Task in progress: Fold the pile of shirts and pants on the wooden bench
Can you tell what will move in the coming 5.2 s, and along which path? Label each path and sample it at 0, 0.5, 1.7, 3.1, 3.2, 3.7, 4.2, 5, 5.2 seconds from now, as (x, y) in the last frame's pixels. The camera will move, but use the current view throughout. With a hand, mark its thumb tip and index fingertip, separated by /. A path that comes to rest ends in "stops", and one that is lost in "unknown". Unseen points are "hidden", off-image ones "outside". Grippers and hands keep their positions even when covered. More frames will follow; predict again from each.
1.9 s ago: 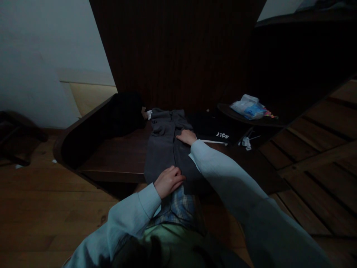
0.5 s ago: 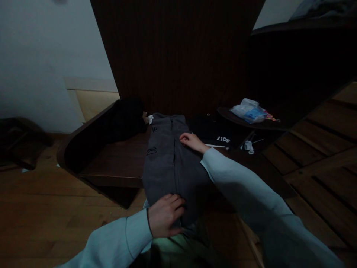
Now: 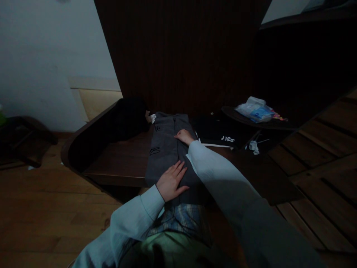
left hand: (189, 188)/(188, 169) (190, 193)/(188, 169) (185, 174)/(186, 167) (191, 179)/(184, 165) (191, 180)/(184, 171) (184, 168)/(181, 156) stops
right hand: (175, 137)/(176, 137) (175, 126)/(175, 126) (174, 131)/(177, 129) (173, 141)/(174, 135) (172, 145)/(174, 138) (174, 131)/(174, 128) (174, 129)/(172, 129) (172, 130)/(170, 126) (174, 131)/(168, 125)

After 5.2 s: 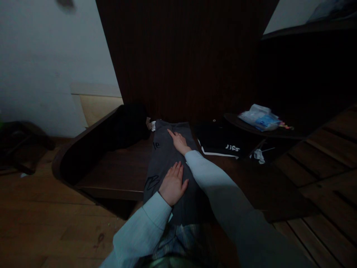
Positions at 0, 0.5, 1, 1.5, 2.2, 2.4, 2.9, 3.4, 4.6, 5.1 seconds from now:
gray T-shirt with black lettering: (172, 159) (170, 159) (170, 160) (175, 160) (181, 169) (180, 166) (177, 164) (177, 160) (178, 164) (179, 165)
left hand: (188, 180)/(184, 166) (187, 179)/(184, 166) (191, 182)/(184, 166) (192, 181)/(184, 166) (185, 152)/(181, 144) (182, 145)/(180, 138) (173, 163)/(172, 152) (171, 162)/(172, 152) (170, 210)/(180, 195) (161, 208)/(169, 194)
right hand: (176, 138)/(169, 132) (165, 139)/(171, 135) (165, 138)/(171, 133) (176, 138)/(174, 136) (184, 174)/(182, 161) (182, 169)/(180, 159) unknown

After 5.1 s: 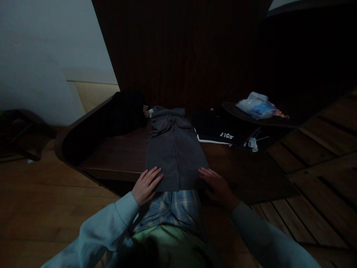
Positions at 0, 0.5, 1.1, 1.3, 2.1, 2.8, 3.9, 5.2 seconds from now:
gray T-shirt with black lettering: (174, 150) (174, 151) (173, 175) (173, 168) (172, 150) (171, 150) (171, 150) (171, 146)
left hand: (157, 187)/(164, 176) (150, 184)/(162, 175) (136, 229)/(151, 217) (135, 197)/(143, 193) (151, 141)/(148, 134) (145, 138)/(143, 136) (145, 142)/(148, 141) (143, 173)/(142, 163)
right hand: (206, 186)/(199, 176) (207, 182)/(200, 176) (235, 227)/(220, 217) (230, 204)/(220, 199) (193, 143)/(193, 136) (196, 140)/(199, 138) (198, 146)/(194, 146) (203, 169)/(200, 166)

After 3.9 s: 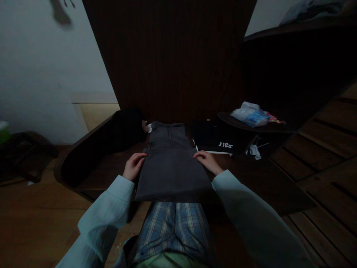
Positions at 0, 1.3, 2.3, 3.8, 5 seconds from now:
gray T-shirt with black lettering: (171, 164) (171, 160) (172, 172) (172, 159) (173, 160)
left hand: (145, 158)/(147, 156) (143, 191)/(142, 180) (139, 214)/(151, 202) (150, 144)/(149, 142) (154, 147)/(152, 145)
right hand: (198, 158)/(194, 158) (205, 183)/(202, 179) (217, 202)/(204, 195) (189, 143)/(188, 143) (183, 148)/(177, 141)

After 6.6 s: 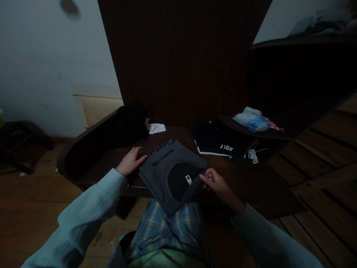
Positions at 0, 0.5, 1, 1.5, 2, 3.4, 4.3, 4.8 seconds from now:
gray T-shirt with black lettering: (172, 171) (171, 164) (172, 165) (168, 155) (168, 155) (167, 157) stops
left hand: (149, 156)/(147, 150) (149, 192)/(153, 176) (144, 150)/(145, 148) (145, 162)/(142, 166) (145, 170)/(143, 169) (140, 176)/(135, 172) (143, 166)/(141, 160) (139, 162)/(135, 158)
right hand: (200, 177)/(204, 178) (184, 138)/(184, 133) (197, 172)/(202, 175) (188, 153)/(185, 152) (195, 166)/(195, 163) (198, 168)/(202, 163) (193, 160)/(193, 156) (194, 160)/(198, 153)

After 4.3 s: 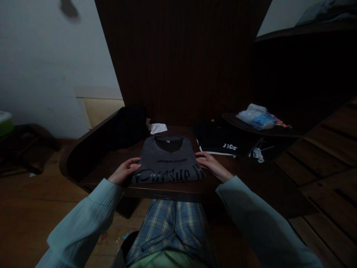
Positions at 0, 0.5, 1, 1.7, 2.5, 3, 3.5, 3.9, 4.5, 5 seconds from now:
gray T-shirt with black lettering: (168, 160) (168, 159) (168, 159) (168, 159) (169, 158) (168, 159) (168, 158) (176, 148) (223, 125) (215, 134)
left hand: (144, 166)/(142, 160) (140, 163)/(136, 159) (144, 150)/(141, 144) (147, 145)/(143, 137) (148, 139)/(145, 136) (147, 142)/(143, 139) (145, 162)/(142, 148) (160, 150)/(157, 136) (211, 131)/(208, 120) (211, 147)/(213, 138)
right hand: (195, 160)/(195, 156) (196, 160)/(200, 153) (188, 150)/(192, 144) (188, 144)/(188, 140) (187, 140)/(188, 137) (187, 142)/(191, 137) (189, 159)/(190, 149) (198, 144)/(193, 135) (245, 127)/(240, 119) (226, 137)/(222, 131)

